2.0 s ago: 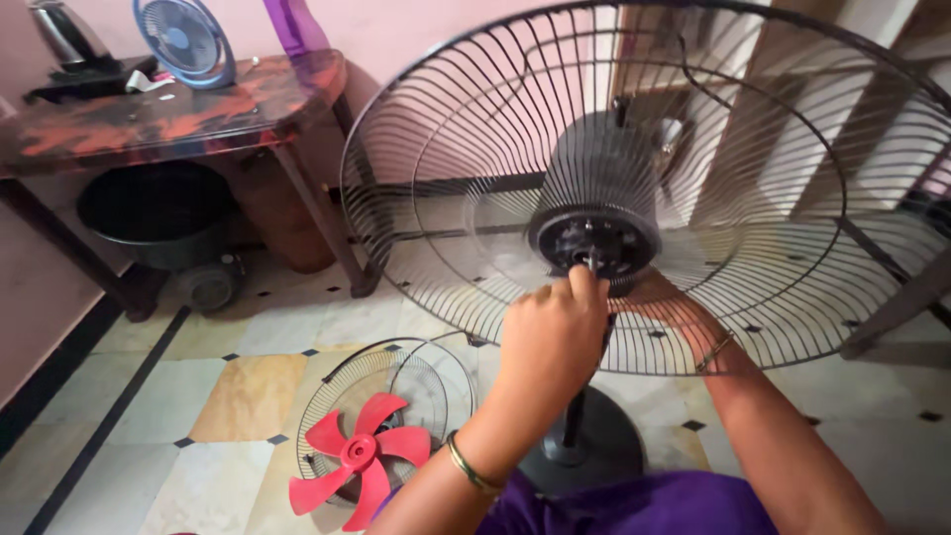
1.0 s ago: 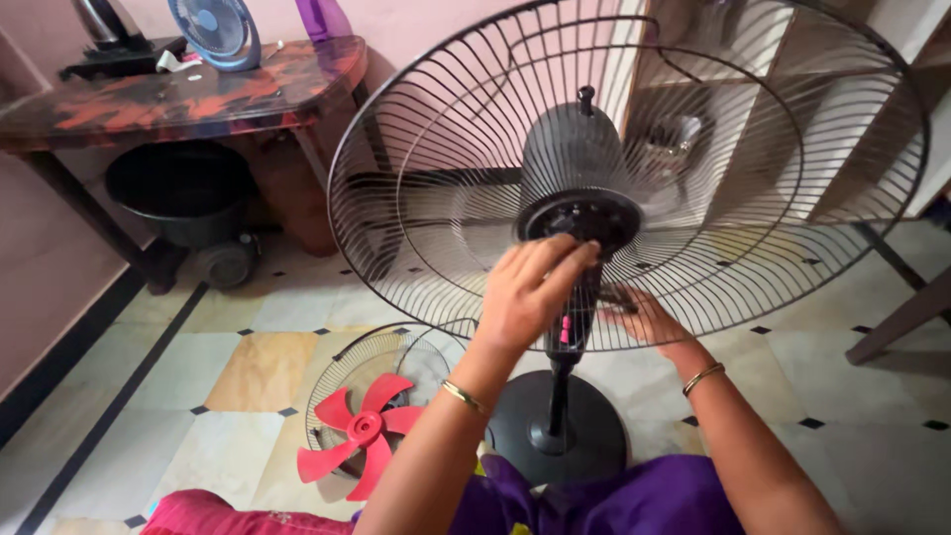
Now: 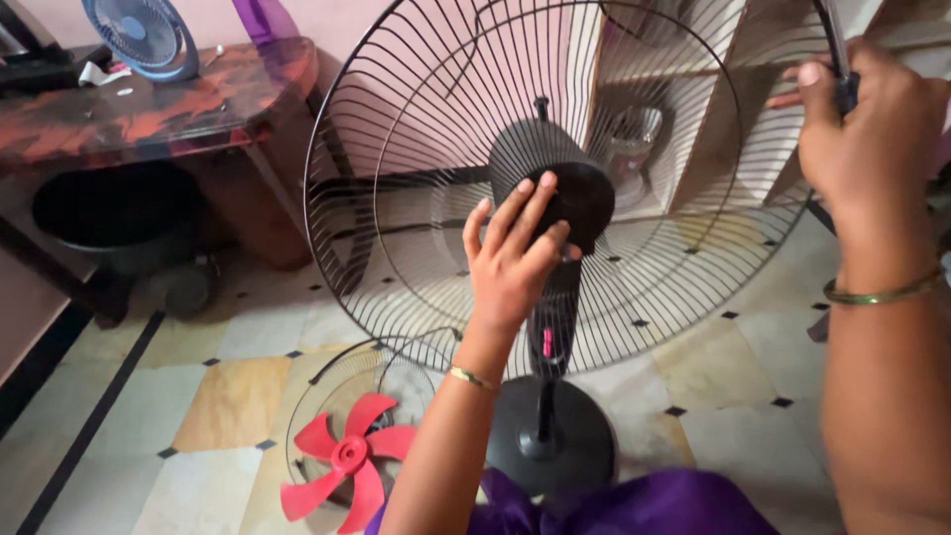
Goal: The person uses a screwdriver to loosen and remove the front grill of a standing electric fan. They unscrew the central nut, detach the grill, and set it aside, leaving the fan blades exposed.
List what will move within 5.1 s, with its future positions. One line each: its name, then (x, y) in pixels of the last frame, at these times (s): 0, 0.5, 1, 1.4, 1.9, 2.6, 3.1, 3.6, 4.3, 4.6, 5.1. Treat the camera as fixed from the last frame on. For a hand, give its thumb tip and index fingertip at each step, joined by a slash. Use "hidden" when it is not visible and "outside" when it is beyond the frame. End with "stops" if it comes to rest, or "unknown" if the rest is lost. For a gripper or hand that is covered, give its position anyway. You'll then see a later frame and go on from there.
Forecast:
black pedestal fan with wire grill: (565, 205) (564, 132) (494, 92) (449, 75) (398, 36) (377, 0) (410, 89) (491, 118) (636, 87) (690, 63) (751, 11)
black-handled screwdriver: (842, 74) outside outside outside outside outside outside outside outside outside outside
left hand: (580, 240)/(561, 227) (592, 136)/(579, 98) (515, 184)/(528, 137) (469, 183)/(480, 135) (435, 90)/(422, 37) (418, 14)/outside (422, 166)/(447, 171) (499, 180)/(528, 190) (624, 156)/(651, 162) (656, 139)/(676, 144) (723, 81)/(724, 105)
right hand: (810, 72)/(814, 83) outside outside outside outside outside outside outside outside outside outside

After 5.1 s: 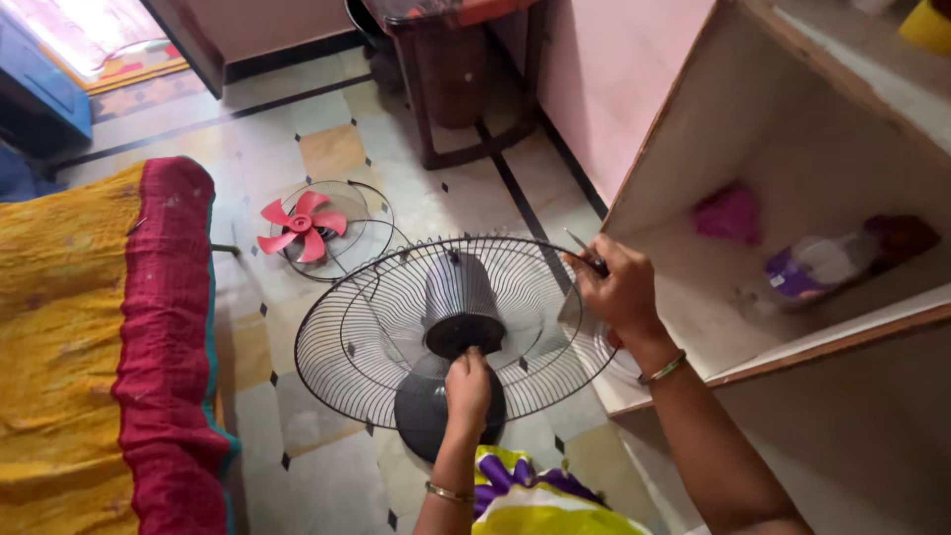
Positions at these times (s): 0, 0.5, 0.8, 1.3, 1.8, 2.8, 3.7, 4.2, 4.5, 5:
black pedestal fan with wire grill: (464, 333) (492, 390) (510, 419) (553, 489) (554, 488) outside outside (600, 530) stops
black-handled screwdriver: (591, 259) (622, 316) (655, 343) (703, 403) (735, 420) (742, 409) outside outside outside outside
left hand: (470, 348)/(480, 364) (499, 400)/(508, 409) (519, 420)/(525, 429) (560, 492)/(565, 494) (563, 496)/(573, 513) (567, 420)/(539, 426) (577, 410)/(547, 404) (571, 370)/(551, 370) (562, 364)/(543, 364) (581, 372)/(561, 354)
right hand: (567, 256)/(590, 259) (592, 311)/(623, 316) (624, 339)/(658, 341) (666, 405)/(694, 402) (696, 414)/(734, 429) (704, 407)/(734, 415) outside outside outside outside

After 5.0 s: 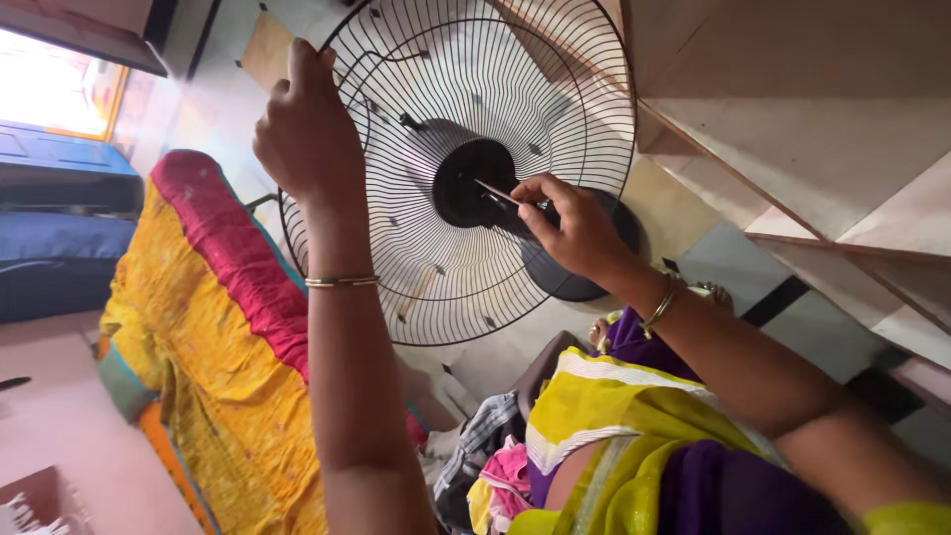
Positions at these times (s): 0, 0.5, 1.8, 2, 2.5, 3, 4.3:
black pedestal fan with wire grill: (475, 183) (484, 184) (500, 182) (495, 190) (492, 196) (474, 208) (456, 207)
black-handled screwdriver: (520, 205) (525, 202) (532, 196) (543, 197) (516, 208) (489, 208) (482, 206)
left hand: (324, 51)/(300, 48) (315, 68)/(296, 83) (337, 68)/(318, 92) (337, 68)/(315, 81) (357, 65)/(333, 85) (353, 71)/(324, 84) (361, 65)/(335, 75)
right hand: (521, 208)/(519, 195) (527, 207)/(524, 194) (530, 204)/(529, 190) (535, 204)/(535, 188) (509, 217)/(511, 205) (494, 222)/(498, 213) (485, 222)/(488, 213)

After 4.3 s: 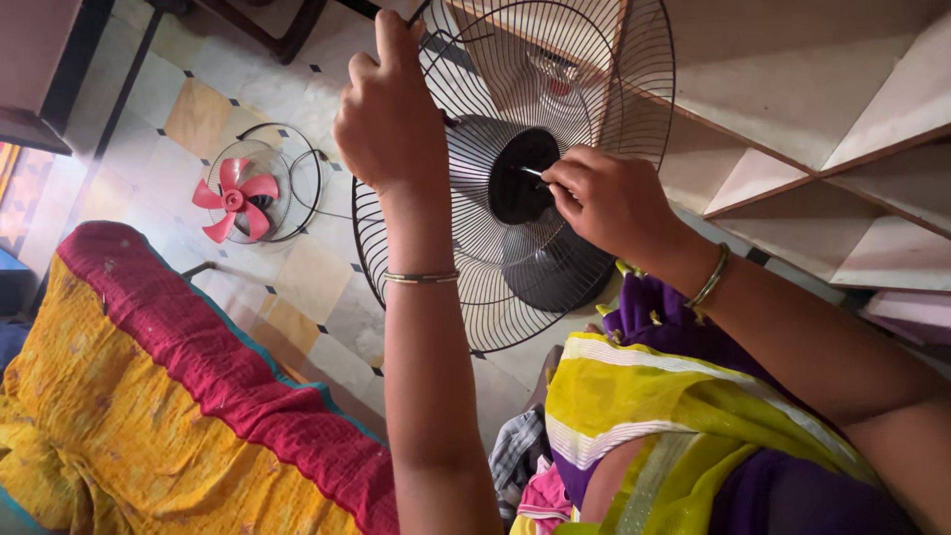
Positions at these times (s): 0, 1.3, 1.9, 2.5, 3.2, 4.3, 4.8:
black pedestal fan with wire grill: (525, 175) (518, 169) (541, 140) (466, 166) (478, 203) (328, 256) (321, 257)
black-handled screwdriver: (544, 175) (658, 75) outside (716, 49) (656, 62) (366, 257) (359, 283)
left hand: (414, 27)/(384, 43) (423, 15)/(395, 28) (482, 15)/(449, 27) (436, 35)/outside (461, 266)/(442, 219) (363, 279)/(374, 257) (339, 270)/(353, 244)
right hand: (549, 192)/(551, 181) (633, 88)/(635, 54) outside (653, 60)/(681, 68) (598, 78)/(627, 85) (352, 232)/(363, 259) (388, 247)/(402, 263)

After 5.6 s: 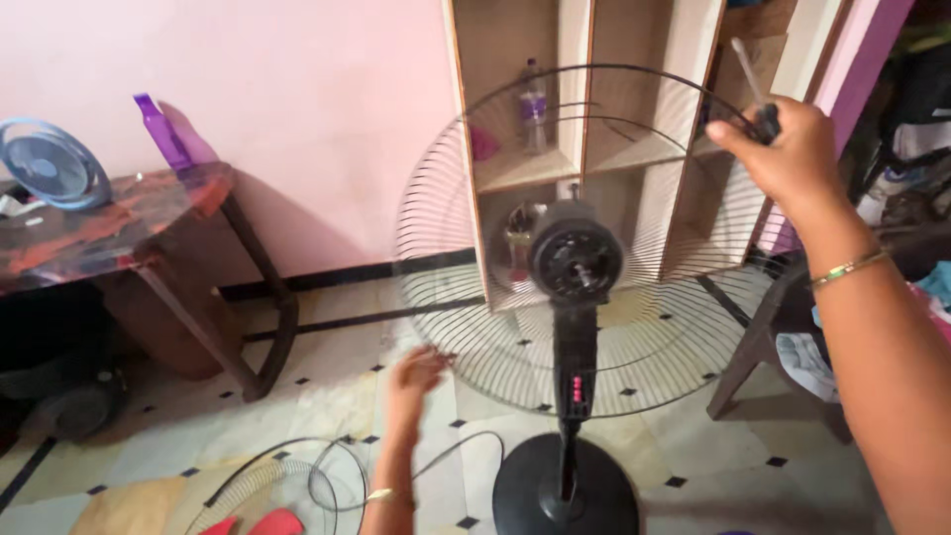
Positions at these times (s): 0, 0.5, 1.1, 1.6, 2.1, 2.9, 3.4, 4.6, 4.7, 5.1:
black pedestal fan with wire grill: (575, 260) (599, 305) (616, 322) (515, 351) (528, 334) (548, 293) (539, 296) stops
black-handled screwdriver: (762, 108) (816, 158) (750, 166) (694, 173) (697, 162) (687, 286) (615, 307) (600, 289) (597, 287) (592, 293)
left hand: (422, 363)/(431, 349) (393, 309)/(379, 295) (609, 427)/(593, 397) (549, 454)/(535, 434) (401, 459)/(402, 433) (455, 94)/(473, 63) (448, 108)/(465, 72) (509, 151)/(486, 90) stops
right hand: (716, 128)/(748, 140) (762, 176)/(789, 191) (801, 189)/(811, 188) (654, 189)/(682, 197) (649, 176)/(678, 193) (667, 278)/(665, 256) (615, 319)/(626, 294) (600, 297)/(632, 269) (596, 295)/(627, 267) (591, 301)/(614, 275)

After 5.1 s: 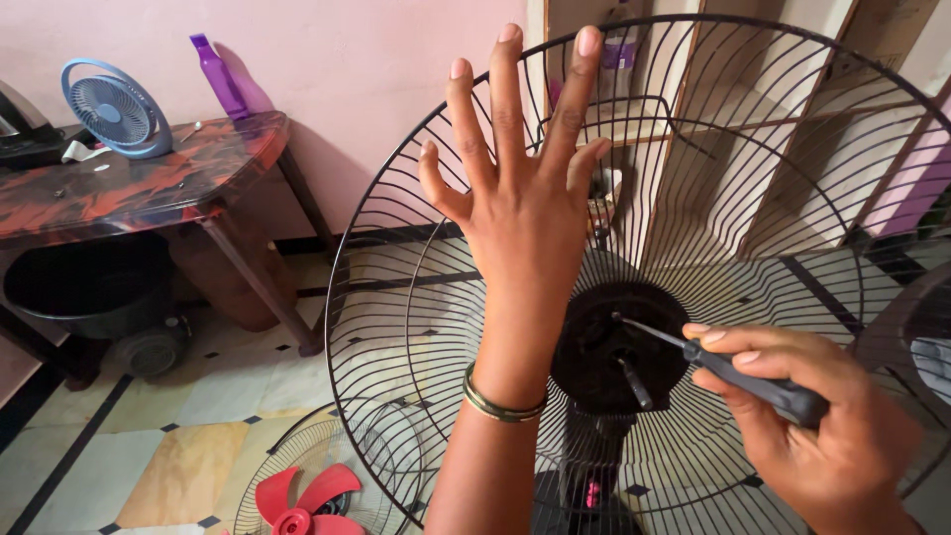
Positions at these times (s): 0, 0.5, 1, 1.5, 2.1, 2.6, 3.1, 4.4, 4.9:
black-handled screwdriver: (710, 360) (680, 355) (682, 351) (683, 359) (673, 338) (682, 348) (685, 343) (705, 347) (700, 346)
right hand: (706, 369)/(753, 341) (674, 392)/(711, 363) (713, 401)/(701, 366) (684, 386)/(709, 359) (694, 383)/(695, 336) (657, 366)/(715, 331) (728, 370)/(697, 330) (711, 374)/(789, 342) (690, 375)/(747, 342)

